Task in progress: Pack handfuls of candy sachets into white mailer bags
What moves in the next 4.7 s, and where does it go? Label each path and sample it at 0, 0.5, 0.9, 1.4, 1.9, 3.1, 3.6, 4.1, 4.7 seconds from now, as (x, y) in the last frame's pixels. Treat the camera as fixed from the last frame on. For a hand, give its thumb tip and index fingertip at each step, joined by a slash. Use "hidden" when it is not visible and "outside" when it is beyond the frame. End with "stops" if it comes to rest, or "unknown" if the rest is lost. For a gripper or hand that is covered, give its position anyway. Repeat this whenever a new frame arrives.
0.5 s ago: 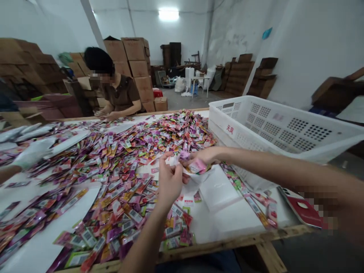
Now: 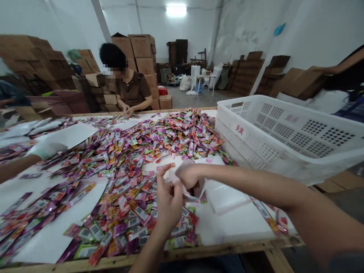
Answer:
white mailer bag: (185, 180) (184, 206) (192, 219) (193, 226) (188, 257) (191, 263) (171, 216) (59, 131) (59, 131)
handful of candy sachets: (191, 187) (189, 202) (189, 214) (194, 225) (189, 257) hidden hidden hidden hidden
left hand: (181, 179)/(170, 166) (179, 210)/(163, 192) (185, 228)/(166, 201) (191, 229)/(181, 204) (176, 262)/(169, 222) outside (149, 236)/(154, 209) unknown

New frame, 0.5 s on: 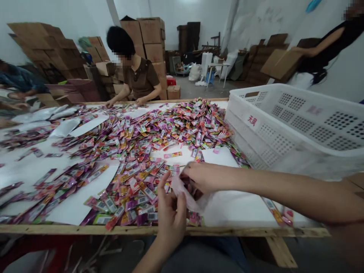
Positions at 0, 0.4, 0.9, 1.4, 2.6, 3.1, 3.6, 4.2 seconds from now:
white mailer bag: (189, 190) (196, 201) (197, 208) (191, 233) (194, 237) (176, 197) (76, 112) (76, 112)
handful of candy sachets: (195, 186) (193, 196) (199, 204) (193, 230) hidden hidden hidden hidden
left hand: (186, 189)/(170, 173) (191, 204)/(173, 182) (196, 206)/(187, 186) (181, 232)/(175, 201) (178, 244)/(179, 248) (157, 209)/(161, 189) unknown

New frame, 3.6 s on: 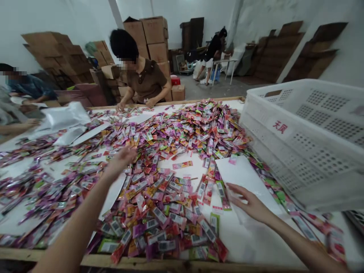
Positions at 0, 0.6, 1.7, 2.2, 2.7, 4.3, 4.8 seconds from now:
handful of candy sachets: hidden hidden hidden (198, 175) (196, 163) hidden (194, 163)
bunch of candy sachets: hidden hidden hidden hidden (177, 164) (163, 156) (171, 168)
right hand: (228, 198)/(223, 188) (184, 179)/(182, 163) (196, 177)/(195, 172) (199, 178)/(200, 178) (195, 167)/(197, 164) unknown

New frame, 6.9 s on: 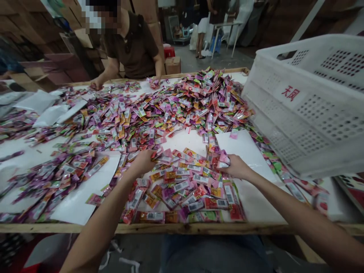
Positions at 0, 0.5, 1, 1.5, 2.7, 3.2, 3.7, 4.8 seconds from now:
handful of candy sachets: (220, 160) (212, 164) (214, 161) (229, 157) (213, 165) (211, 181) (210, 179) (219, 123)
bunch of candy sachets: (156, 155) (169, 156) (165, 145) (138, 132) (158, 166) (176, 177) (176, 176) (204, 123)
left hand: (153, 162)/(152, 162) (171, 159)/(166, 154) (169, 152)/(165, 154) (153, 135)/(151, 141) (169, 179)/(159, 176) (175, 186)/(174, 180) (176, 186)/(174, 180) (211, 130)/(205, 130)
right hand: (219, 168)/(222, 166) (210, 172)/(212, 164) (214, 172)/(213, 165) (229, 164)/(225, 158) (214, 175)/(208, 169) (213, 190)/(209, 180) (216, 187)/(209, 169) (217, 128)/(221, 123)

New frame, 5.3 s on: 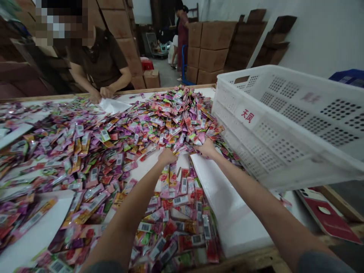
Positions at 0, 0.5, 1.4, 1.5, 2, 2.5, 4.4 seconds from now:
handful of candy sachets: (198, 142) (216, 136) (222, 201) (190, 193) (201, 195) (238, 195) (316, 246)
bunch of candy sachets: (173, 150) (156, 148) (149, 169) (162, 171) (169, 172) (188, 220) hidden
left hand: (176, 160)/(173, 156) (164, 145)/(162, 148) (160, 182)/(151, 175) (167, 180)/(157, 171) (170, 183)/(160, 172) (197, 238)/(194, 230) (258, 221)/(247, 204)
right hand: (193, 148)/(196, 142) (210, 126)/(210, 127) (211, 213)/(209, 202) (190, 209)/(188, 200) (192, 196)/(192, 193) (229, 196)/(231, 192) (293, 242)/(284, 238)

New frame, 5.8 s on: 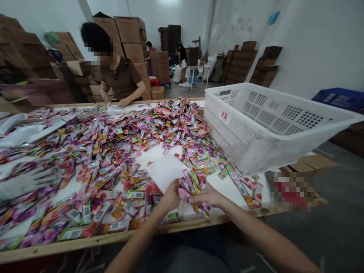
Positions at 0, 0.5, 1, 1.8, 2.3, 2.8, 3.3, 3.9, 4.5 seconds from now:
white mailer bag: (168, 174) (162, 170) (164, 165) (171, 159) (173, 158) (171, 162) (168, 160) (175, 159) (174, 162)
handful of candy sachets: (195, 190) (193, 182) (196, 186) (190, 194) (188, 191) (186, 190) (183, 190) (184, 185) (187, 189)
left hand: (183, 188)/(187, 191) (180, 181)/(185, 178) (182, 181)/(187, 178) (178, 182)/(181, 182) (173, 181)/(175, 184) (178, 194)/(176, 183) (175, 189)/(174, 184) (176, 189)/(176, 185) (176, 187)/(175, 187)
right hand: (191, 199)/(190, 186) (191, 195)/(184, 187) (188, 190)/(183, 184) (181, 190)/(180, 186) (180, 187)/(180, 184) unknown

